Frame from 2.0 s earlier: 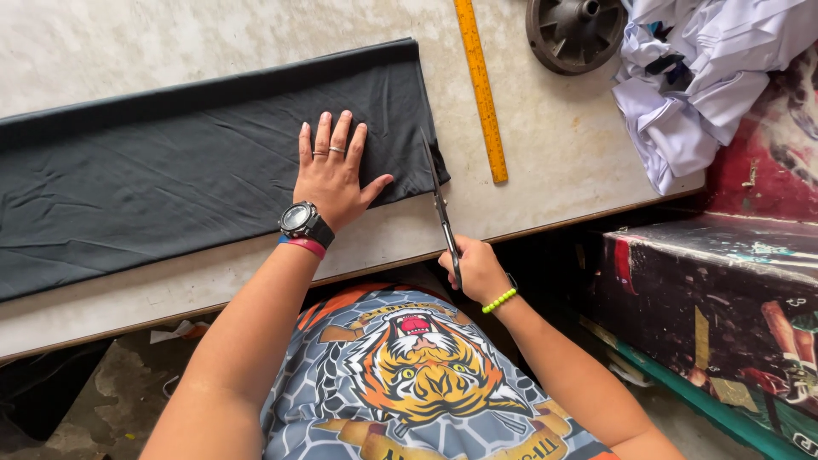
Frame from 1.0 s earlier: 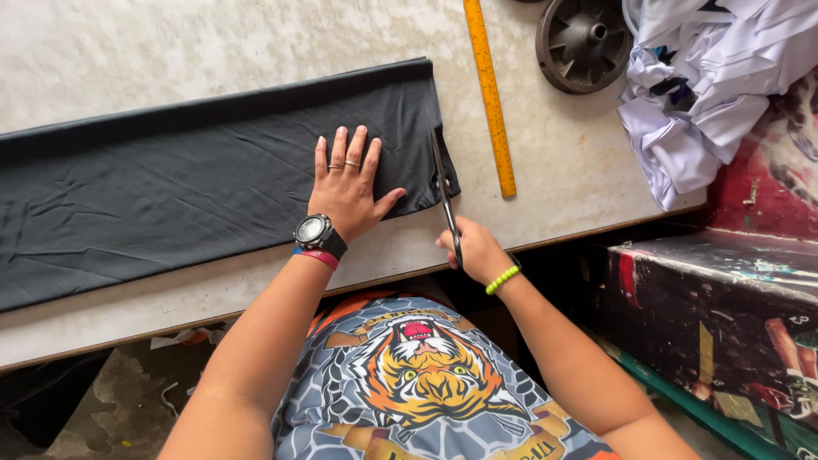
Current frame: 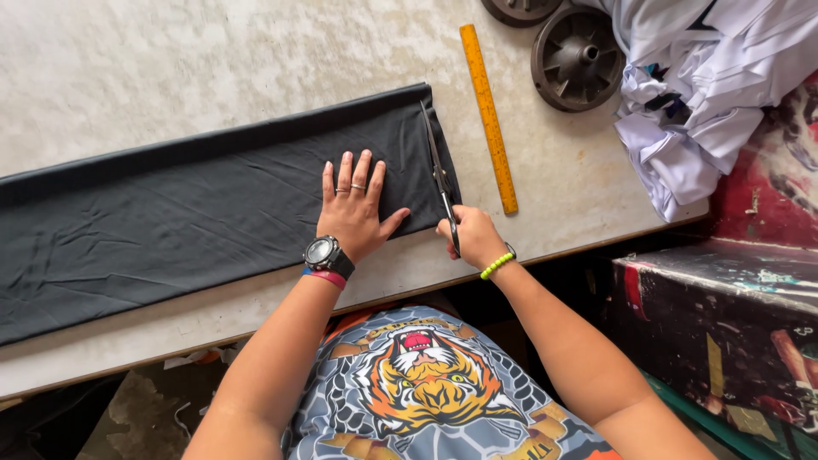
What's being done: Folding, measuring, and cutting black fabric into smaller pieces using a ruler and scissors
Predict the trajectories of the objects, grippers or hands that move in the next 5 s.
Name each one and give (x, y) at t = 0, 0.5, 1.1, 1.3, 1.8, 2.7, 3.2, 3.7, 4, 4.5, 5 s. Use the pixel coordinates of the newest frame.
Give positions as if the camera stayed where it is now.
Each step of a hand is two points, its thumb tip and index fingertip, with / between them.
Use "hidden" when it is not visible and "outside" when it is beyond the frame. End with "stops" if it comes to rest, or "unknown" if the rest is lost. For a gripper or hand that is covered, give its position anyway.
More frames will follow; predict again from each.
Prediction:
black-handled scissors: (440, 176) (433, 152) (435, 155) (435, 154) (535, 139) (524, 161) (452, 182) (541, 228) (482, 296) (400, 301) (390, 296)
orange ruler: (489, 120) (489, 120) (489, 120) (489, 120) (489, 120) (446, 131) (319, 214) (355, 220) (354, 222) (352, 220) (348, 217)
left hand: (409, 211)/(381, 163) (408, 211)/(382, 163) (408, 211)/(382, 163) (408, 210)/(382, 162) (455, 188)/(453, 158) (180, 417)/(153, 406) (350, 235)/(359, 228) (365, 234)/(363, 199) (343, 235)/(343, 222) (336, 232)/(339, 224) (325, 230)/(330, 222)
right hand: (441, 228)/(446, 238) (432, 207)/(439, 216) (436, 207)/(441, 216) (436, 206)/(441, 215) (507, 190)/(526, 193) (486, 233)/(507, 227) (444, 257)/(463, 249) (512, 282)/(530, 284) (479, 351)/(489, 351) (404, 358)/(411, 358) (388, 350)/(395, 353)

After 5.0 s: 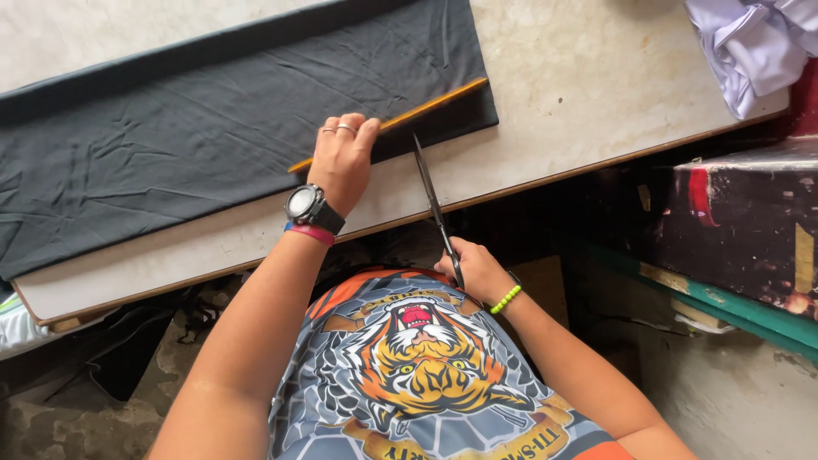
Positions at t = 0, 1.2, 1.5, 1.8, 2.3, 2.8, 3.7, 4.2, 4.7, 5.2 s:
black-handled scissors: (436, 211) (419, 162) (418, 162) (410, 137) (406, 121) (398, 106) (385, 64) (467, 11) (464, 211) (414, 250)
orange ruler: (389, 124) (310, 53) (309, 60) (309, 60) (311, 61) (312, 62) (311, 65) (306, 63) (292, 150) (299, 155)
twisted black fabric piece: hidden hidden hidden hidden hidden hidden (426, 47) (491, 27) (494, 54) (494, 54)
left hand: (368, 131)/(372, 123) (314, 138)/(305, 118) (315, 138)/(305, 118) (314, 137)/(304, 116) (314, 137)/(304, 114) (313, 137)/(304, 114) (313, 139)/(303, 115) (305, 134)/(297, 112) (259, 169)/(277, 152) (273, 170)/(288, 163)
right hand: (437, 265)/(444, 270) (421, 223)/(430, 233) (420, 220)/(428, 231) (409, 196)/(420, 206) (408, 180)/(416, 189) (403, 164)/(410, 174) (390, 128)/(399, 139) (451, 85)/(458, 99) (453, 270)/(458, 274) (393, 307)/(397, 313)

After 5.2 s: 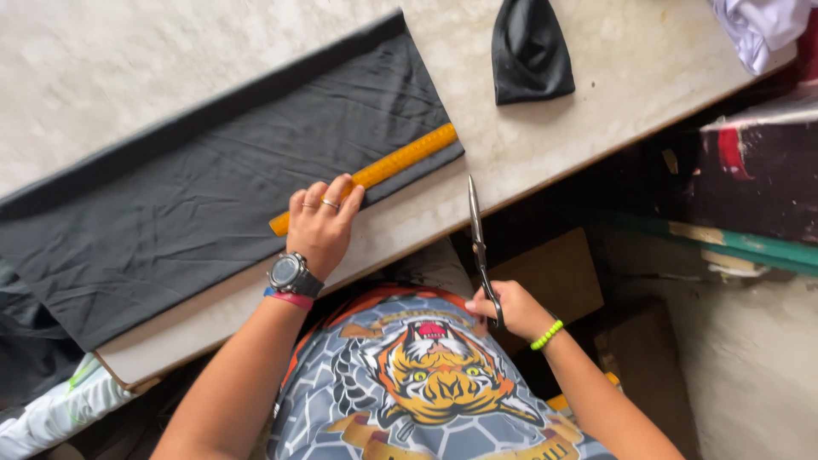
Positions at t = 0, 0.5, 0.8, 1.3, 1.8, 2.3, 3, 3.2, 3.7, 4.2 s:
black-handled scissors: (479, 249) (432, 253) (423, 251) (414, 238) (406, 226) (395, 206) (382, 182) (380, 180) (369, 158) (353, 130)
orange ruler: (366, 179) (365, 180) (364, 177) (262, 137) (215, 139) (210, 138) stops
left hand: (345, 198)/(359, 188) (346, 197)/(359, 186) (345, 197)/(358, 186) (277, 196)/(277, 175) (284, 202)/(260, 187) stops
right hand: (470, 307)/(475, 312) (448, 304)/(453, 307) (434, 300)/(441, 305) (423, 290)/(431, 295) (418, 281)/(428, 289) (403, 265)/(419, 276) (393, 239)/(407, 250) (396, 239)/(406, 250) (387, 215)/(398, 225) (370, 193)/(382, 206)

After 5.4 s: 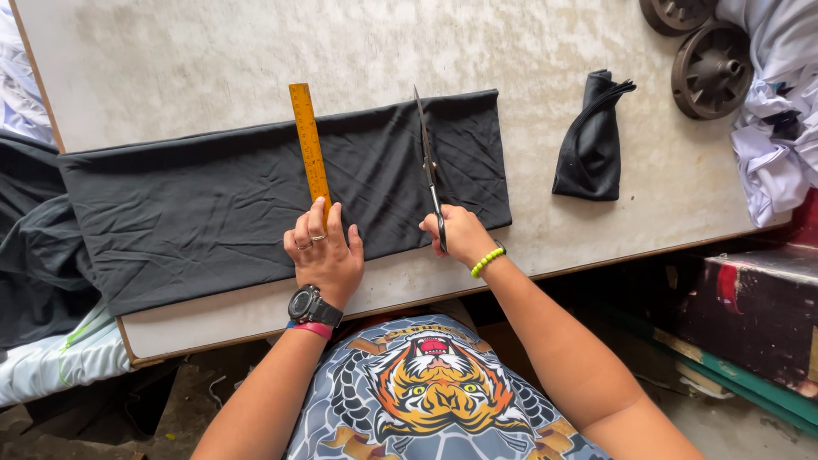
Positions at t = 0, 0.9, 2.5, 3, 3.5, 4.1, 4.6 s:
black-handled scissors: (429, 167) (557, 184) hidden hidden (549, 174) stops
orange ruler: (311, 153) (459, 225) hidden hidden (467, 207) (343, 171) (323, 200)
long folded black fabric: (249, 204) (249, 204) hidden outside outside hidden hidden
left hand: (351, 228)/(336, 206) (348, 199)/(308, 198) unknown
right hand: (424, 225)/(433, 238) (554, 235)/(569, 221) unknown

